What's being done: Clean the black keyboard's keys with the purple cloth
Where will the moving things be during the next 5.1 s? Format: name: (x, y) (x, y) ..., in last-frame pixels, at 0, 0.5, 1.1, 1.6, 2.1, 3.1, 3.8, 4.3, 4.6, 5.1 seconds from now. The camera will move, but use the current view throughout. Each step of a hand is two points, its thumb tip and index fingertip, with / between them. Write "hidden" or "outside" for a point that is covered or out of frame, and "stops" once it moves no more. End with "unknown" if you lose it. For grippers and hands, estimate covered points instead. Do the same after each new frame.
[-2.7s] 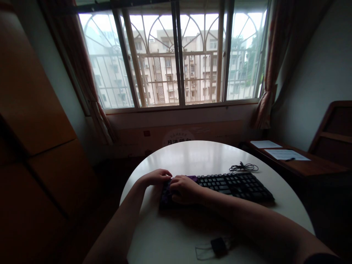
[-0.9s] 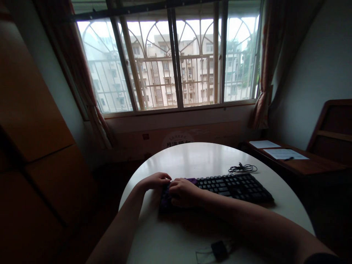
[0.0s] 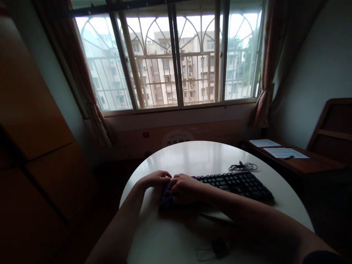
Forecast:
purple cloth: (169, 188) (171, 193) (186, 192) (178, 190) (169, 189) (195, 184) (204, 183) (178, 180) (178, 187) (178, 188)
left hand: (171, 180)/(172, 180) (171, 180)/(172, 181) (172, 184)/(173, 179) (170, 194)/(177, 178) (164, 186)/(166, 177) (167, 187)/(169, 181) (171, 188)/(174, 174) (173, 196)/(180, 177) stops
right hand: (173, 200)/(175, 199) (179, 197)/(176, 197) (194, 187)/(190, 191) (183, 190)/(180, 191) (173, 193)/(170, 194) (166, 203)/(158, 201) (203, 183)/(200, 183) (183, 182)/(178, 183) (184, 194)/(179, 196) (183, 200)/(176, 201)

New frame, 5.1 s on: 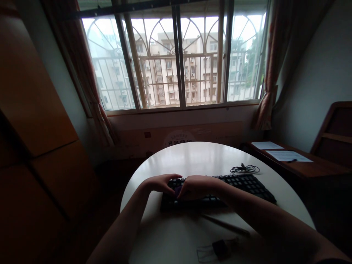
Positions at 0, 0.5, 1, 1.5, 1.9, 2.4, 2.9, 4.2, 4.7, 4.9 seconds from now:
right hand: (184, 201)/(177, 202) (186, 201)/(177, 200) (185, 200)/(179, 199) (185, 200)/(179, 198) (185, 199)/(179, 198) (185, 199)/(180, 198) (186, 199)/(180, 197) stops

